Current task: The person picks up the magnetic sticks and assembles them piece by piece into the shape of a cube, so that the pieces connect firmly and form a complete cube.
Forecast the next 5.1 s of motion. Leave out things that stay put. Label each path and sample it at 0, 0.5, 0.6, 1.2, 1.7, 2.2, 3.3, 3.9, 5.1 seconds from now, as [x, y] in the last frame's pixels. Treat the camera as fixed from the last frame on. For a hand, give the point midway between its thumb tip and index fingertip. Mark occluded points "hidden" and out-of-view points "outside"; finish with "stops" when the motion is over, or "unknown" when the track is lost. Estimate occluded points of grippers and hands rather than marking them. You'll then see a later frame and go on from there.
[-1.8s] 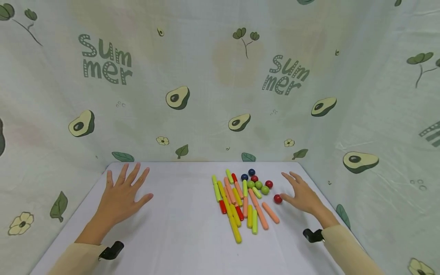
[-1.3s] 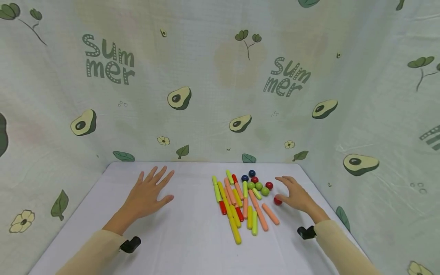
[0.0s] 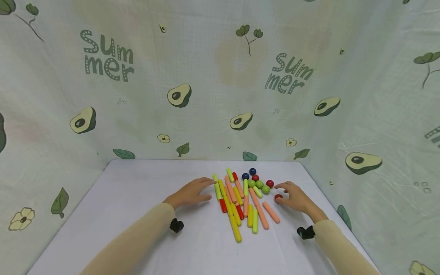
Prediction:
lime green magnetic stick: [218, 191] [218, 191] [218, 191] [217, 193] [213, 196] [210, 199] [199, 203] [198, 206] [200, 210]
red magnetic ball: [278, 199] [278, 199] [278, 198] [278, 198] [278, 198] [278, 198] [259, 196] [233, 207] [215, 209]
left hand: [215, 193] [219, 193] [220, 194] [219, 197] [215, 202] [216, 204] [203, 207] [202, 210] [204, 214]
right hand: [278, 197] [278, 199] [277, 200] [278, 202] [277, 201] [277, 202] [258, 199] [230, 210] [212, 212]

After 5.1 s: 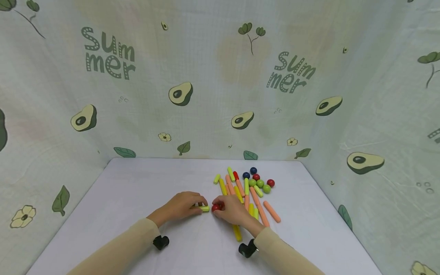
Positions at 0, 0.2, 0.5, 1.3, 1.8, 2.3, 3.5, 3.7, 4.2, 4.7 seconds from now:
lime green magnetic stick: [201, 209] [202, 209] [202, 209] [201, 212] [199, 220] [200, 221] [204, 222] [204, 222] [202, 222] [198, 221]
red magnetic ball: [216, 208] [215, 208] [214, 207] [213, 206] [210, 206] [210, 205] [206, 204] [206, 204] [204, 204] [201, 204]
right hand: [213, 211] [213, 211] [213, 210] [214, 209] [211, 208] [211, 207] [234, 193] [232, 194] [232, 195] [226, 198]

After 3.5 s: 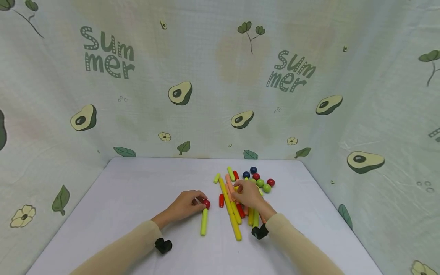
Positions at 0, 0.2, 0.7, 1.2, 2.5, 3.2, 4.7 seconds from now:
lime green magnetic stick: [204, 222] [204, 221] [202, 221] [198, 221] [192, 221] [190, 222] [187, 223]
red magnetic ball: [206, 204] [206, 204] [204, 204] [201, 203] [194, 204] [192, 203] [189, 203]
salmon pink magnetic stick: [231, 189] [231, 189] [231, 191] [224, 193] [208, 204] [205, 205] [204, 205]
left hand: [207, 207] [206, 207] [204, 206] [201, 206] [195, 205] [199, 207] [199, 208]
right hand: [234, 192] [232, 193] [232, 194] [226, 198] [211, 207] [209, 206] [269, 190]

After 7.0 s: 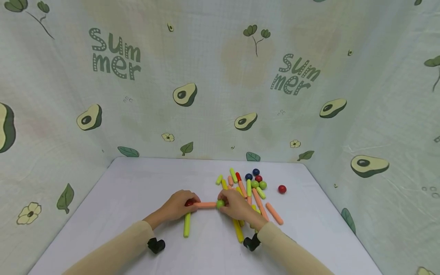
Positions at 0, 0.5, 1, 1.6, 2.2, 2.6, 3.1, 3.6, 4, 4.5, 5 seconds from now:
lime green magnetic stick: [187, 224] [188, 228] [195, 234] [202, 237] [202, 240] [204, 237] stops
red magnetic ball: [189, 203] [187, 205] [186, 219] [187, 225] [185, 230] [186, 231] [186, 232] stops
salmon pink magnetic stick: [205, 205] [203, 206] [201, 208] [198, 212] [196, 214] [193, 214] [191, 215] stops
green magnetic ball: [220, 204] [217, 204] [214, 201] [209, 199] [205, 201] [200, 200] [195, 199] stops
yellow magnetic stick: [239, 231] [239, 231] [239, 231] [239, 231] [239, 231] [239, 231] [238, 228] [238, 222] [239, 223] [240, 226] [239, 229]
left hand: [198, 209] [197, 210] [198, 213] [200, 207] [205, 203] [199, 201] [195, 201] stops
right hand: [218, 207] [216, 206] [214, 203] [210, 203] [211, 203] [228, 205] [233, 224] [235, 225] [235, 225] [237, 230] [237, 234]

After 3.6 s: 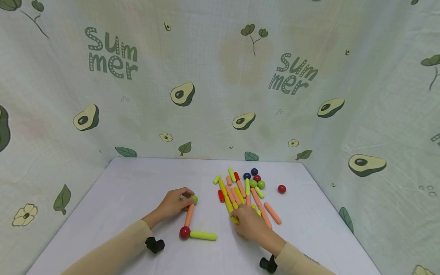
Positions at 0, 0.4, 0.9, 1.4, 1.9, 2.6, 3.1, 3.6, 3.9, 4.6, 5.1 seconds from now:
yellow magnetic stick: [236, 222] [237, 223] [238, 225] [237, 229] [225, 211] [208, 200] [203, 203] stops
right hand: [234, 225] [233, 225] [235, 230] [236, 234] [224, 216] [206, 203] [202, 205] [206, 205] [206, 205] [213, 203] [269, 187]

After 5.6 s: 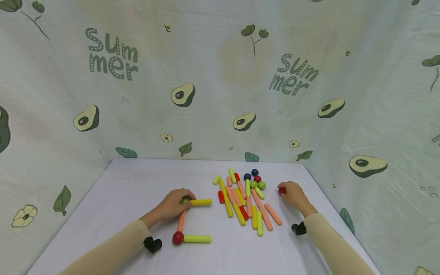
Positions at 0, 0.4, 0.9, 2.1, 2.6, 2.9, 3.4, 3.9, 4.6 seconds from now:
salmon pink magnetic stick: [181, 219] [181, 219] [180, 218] [179, 219] [180, 220] [180, 219] [180, 215] [181, 210] [181, 210]
red magnetic ball: [282, 190] [273, 183] [227, 195] [214, 202] [214, 202] [214, 201] [214, 198] stops
left hand: [193, 205] [192, 204] [191, 203] [191, 205] [192, 206] [192, 205] [192, 201] [195, 202] [202, 240]
right hand: [283, 194] [272, 185] [225, 197] [211, 205] [211, 204] [211, 204] [210, 200] stops

